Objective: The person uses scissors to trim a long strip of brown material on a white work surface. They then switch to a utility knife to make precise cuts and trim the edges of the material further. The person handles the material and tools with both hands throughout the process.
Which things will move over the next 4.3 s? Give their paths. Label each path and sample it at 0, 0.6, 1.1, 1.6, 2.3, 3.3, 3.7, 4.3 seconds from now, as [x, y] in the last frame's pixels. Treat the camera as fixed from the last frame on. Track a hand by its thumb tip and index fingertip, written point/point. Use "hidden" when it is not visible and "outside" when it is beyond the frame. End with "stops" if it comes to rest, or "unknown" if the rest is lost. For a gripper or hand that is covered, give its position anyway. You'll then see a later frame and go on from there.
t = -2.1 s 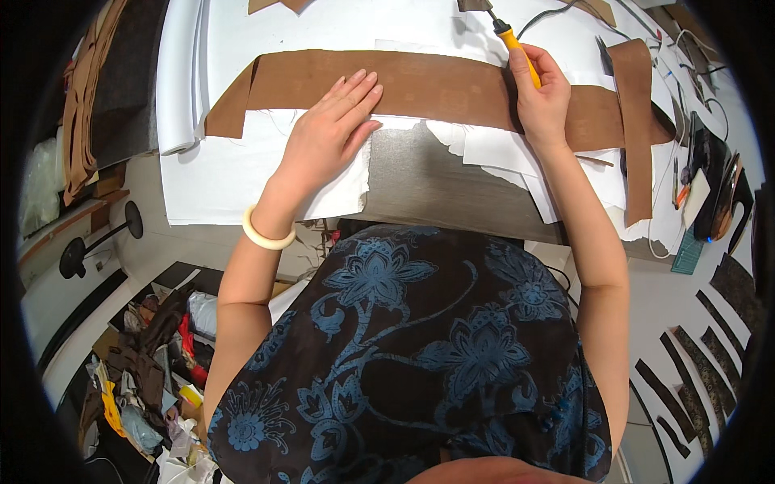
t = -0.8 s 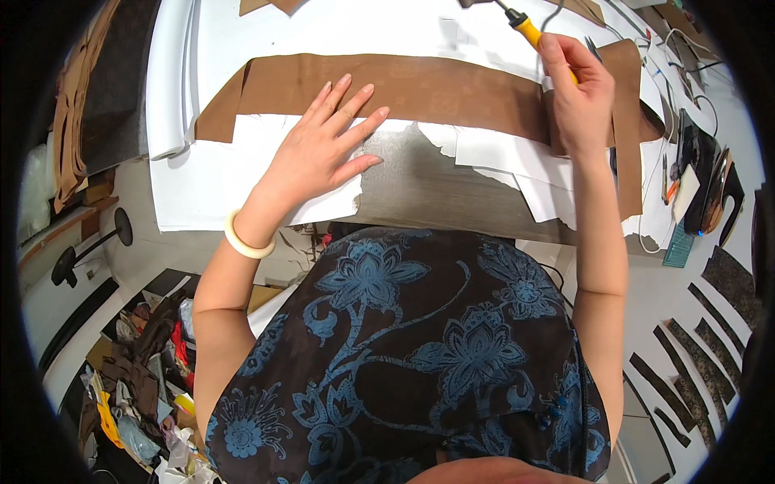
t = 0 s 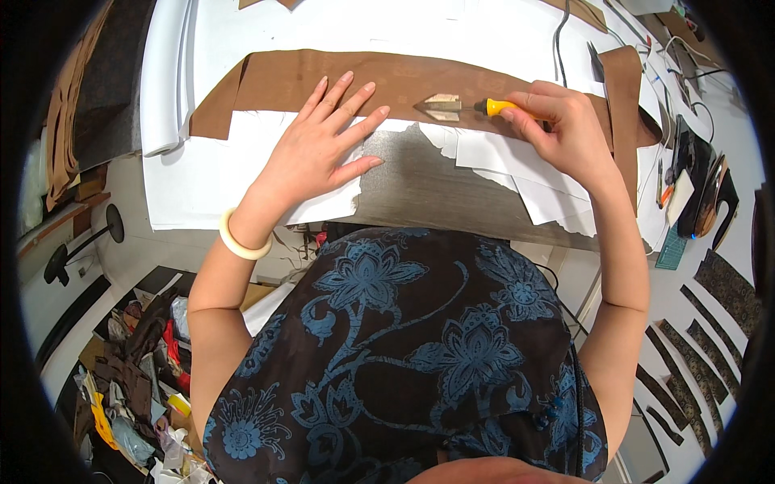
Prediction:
yellow-handled mini iron: [487, 106] [480, 85] [452, 84] [430, 70] [430, 105] [413, 81] [422, 121] [468, 91]
right hand: [507, 110]/[507, 100] [497, 96]/[501, 91] [466, 92]/[482, 98] [443, 81]/[463, 88] [447, 111]/[461, 108] [418, 96]/[443, 108] [435, 128]/[456, 131] [476, 103]/[496, 118]

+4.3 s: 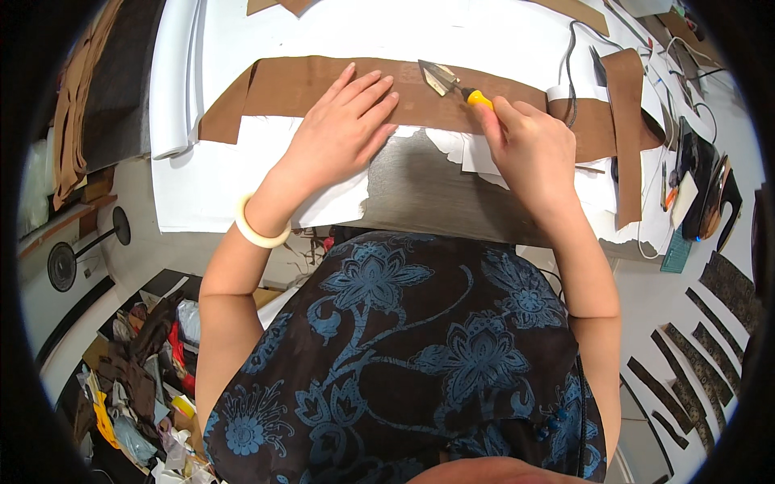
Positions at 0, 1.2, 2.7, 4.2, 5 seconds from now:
yellow-handled mini iron: [472, 97] [525, 113] [439, 121] [559, 120] hidden
long brown strip with white backing: [451, 106] [451, 106] [451, 106] [502, 110] [518, 106]
left hand: [390, 124]/[394, 96] [388, 125]/[390, 97] [329, 120]/[348, 100] [380, 64]/[376, 40] [366, 80]/[351, 79]
right hand: [480, 109]/[500, 123] [535, 127]/[550, 144] [458, 131]/[476, 129] [571, 133]/[575, 134] unknown

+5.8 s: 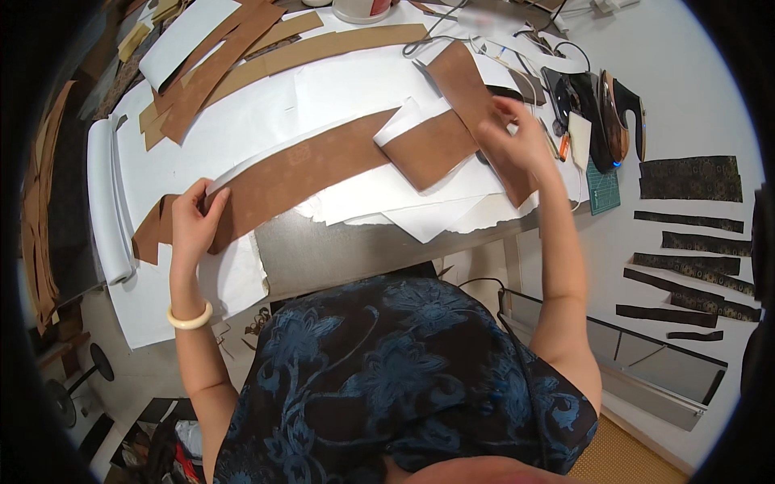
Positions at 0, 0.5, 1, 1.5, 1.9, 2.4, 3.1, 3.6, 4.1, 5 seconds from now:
long brown strip with white backing: [351, 150] [352, 134] [317, 136] [321, 161] [323, 206] [338, 220] [396, 205] [387, 144] [402, 151] [409, 163]
left hand: [226, 191]/[217, 200] [193, 197]/[191, 202] unknown
right hand: [487, 115]/[498, 94] [644, 92]/[645, 87] [675, 130]/[674, 129] [545, 195]/[545, 179] [406, 206]/[415, 185] [436, 259]/[441, 251] [612, 209]/[625, 185] [594, 45]/[598, 29] [428, 140]/[420, 124] [434, 165]/[430, 153]

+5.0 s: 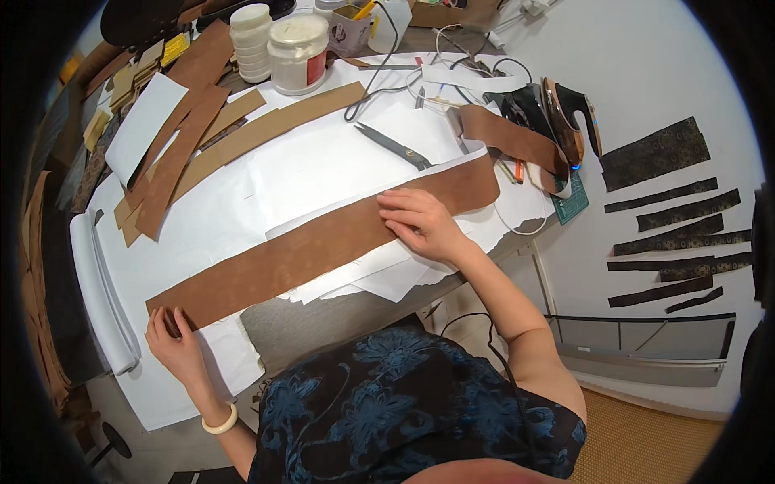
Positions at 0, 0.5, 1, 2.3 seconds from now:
left hand: [175, 312]/[164, 309] [195, 299]/[181, 291] [205, 294]/[193, 284] [199, 253]/[193, 238]
right hand: [392, 224]/[386, 214] [404, 207]/[400, 198] [416, 192]/[413, 183] [507, 59]/[501, 51]

